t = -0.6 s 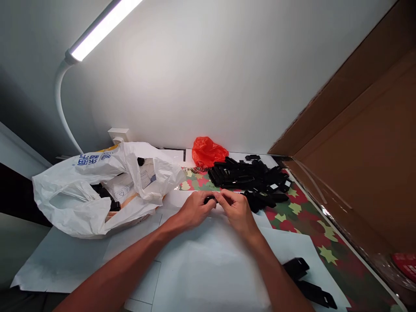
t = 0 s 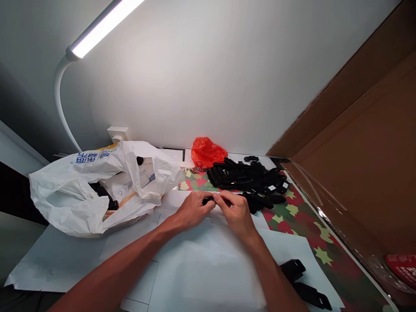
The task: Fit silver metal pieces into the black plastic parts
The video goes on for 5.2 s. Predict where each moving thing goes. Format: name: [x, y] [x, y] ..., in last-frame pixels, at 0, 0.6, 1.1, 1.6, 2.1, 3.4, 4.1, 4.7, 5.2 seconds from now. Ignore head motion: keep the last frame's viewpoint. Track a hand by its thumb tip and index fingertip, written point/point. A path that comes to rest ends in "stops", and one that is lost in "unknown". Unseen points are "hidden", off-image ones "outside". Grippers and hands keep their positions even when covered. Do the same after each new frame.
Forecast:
black plastic part: [209, 200] [242, 185] [266, 174] hidden hidden hidden hidden hidden hidden
black plastic part: [292, 270] [292, 270] [292, 270] [292, 270] [246, 218] [195, 193] [196, 193] [193, 194] [193, 191]
slim silver metal tool: hidden [207, 192] [207, 189] [210, 189] [206, 189] hidden hidden [193, 180] [196, 180]
left hand: [214, 202]/[219, 210] [209, 193]/[214, 180] [207, 193]/[213, 197] [209, 192]/[212, 199] [207, 195]/[214, 197] [200, 182]/[204, 186] [200, 182]/[203, 187] [199, 178]/[201, 186] [200, 178]/[201, 182]
right hand: [214, 193]/[216, 207] [234, 178]/[235, 198] [258, 170]/[257, 173] [303, 255]/[282, 241] [258, 214]/[252, 216] [154, 268]/[155, 262] [150, 268]/[151, 253] [152, 270]/[147, 269] [185, 225]/[184, 225]

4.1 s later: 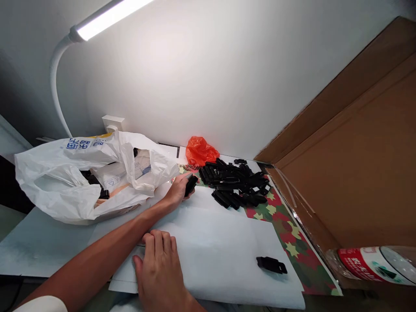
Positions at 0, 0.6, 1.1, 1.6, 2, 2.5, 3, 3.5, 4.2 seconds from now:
black plastic part: [190, 185] [187, 186] [188, 183] [189, 180] [194, 184] [197, 184] [198, 185] [199, 188] [197, 189]
small silver-white piece: hidden hidden [172, 221] [196, 186] [199, 186] [198, 189] stops
right hand: [137, 256]/[140, 242] [139, 258]/[135, 257] [176, 215]/[175, 215] [199, 184]/[199, 185] stops

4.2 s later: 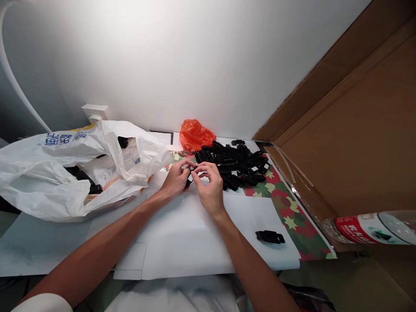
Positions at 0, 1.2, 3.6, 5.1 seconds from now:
black plastic part: [190, 176] [191, 175] [183, 172] [177, 168]
slim silver metal tool: hidden [199, 174] [184, 154] [191, 167]
small silver-white piece: [190, 178] [191, 177] [183, 171] [178, 167]
left hand: [193, 169]/[196, 168] [203, 176]/[196, 172] [186, 157]/[184, 165] [178, 157]/[183, 165]
right hand: [194, 171]/[194, 173] [204, 168]/[200, 171] [191, 143]/[179, 146] [196, 165]/[190, 165]

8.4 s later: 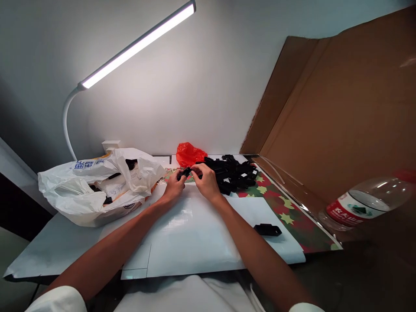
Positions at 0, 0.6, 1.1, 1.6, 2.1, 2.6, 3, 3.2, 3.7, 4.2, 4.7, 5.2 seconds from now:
left hand: [187, 176]/[186, 176] [186, 176]/[186, 177] [186, 177]/[185, 178] [188, 177]/[187, 179] [189, 177]/[190, 178] [190, 177]/[191, 177] [190, 176]/[190, 178] [190, 174]/[191, 178] [190, 175]/[191, 178] [190, 176]/[190, 179] stops

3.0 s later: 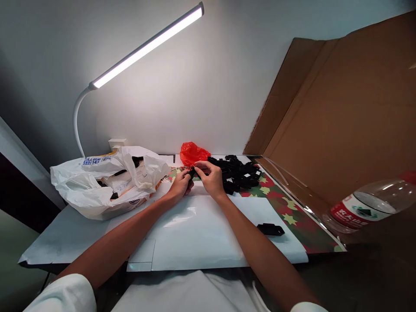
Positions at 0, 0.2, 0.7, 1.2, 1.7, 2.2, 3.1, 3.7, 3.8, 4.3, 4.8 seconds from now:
right hand: [195, 167]/[194, 165] [195, 168]/[191, 165] [196, 167]/[196, 167] [194, 168]/[195, 168] [193, 169]/[194, 171] [193, 168]/[195, 171] [193, 168]/[192, 171] [192, 170]/[191, 172] stops

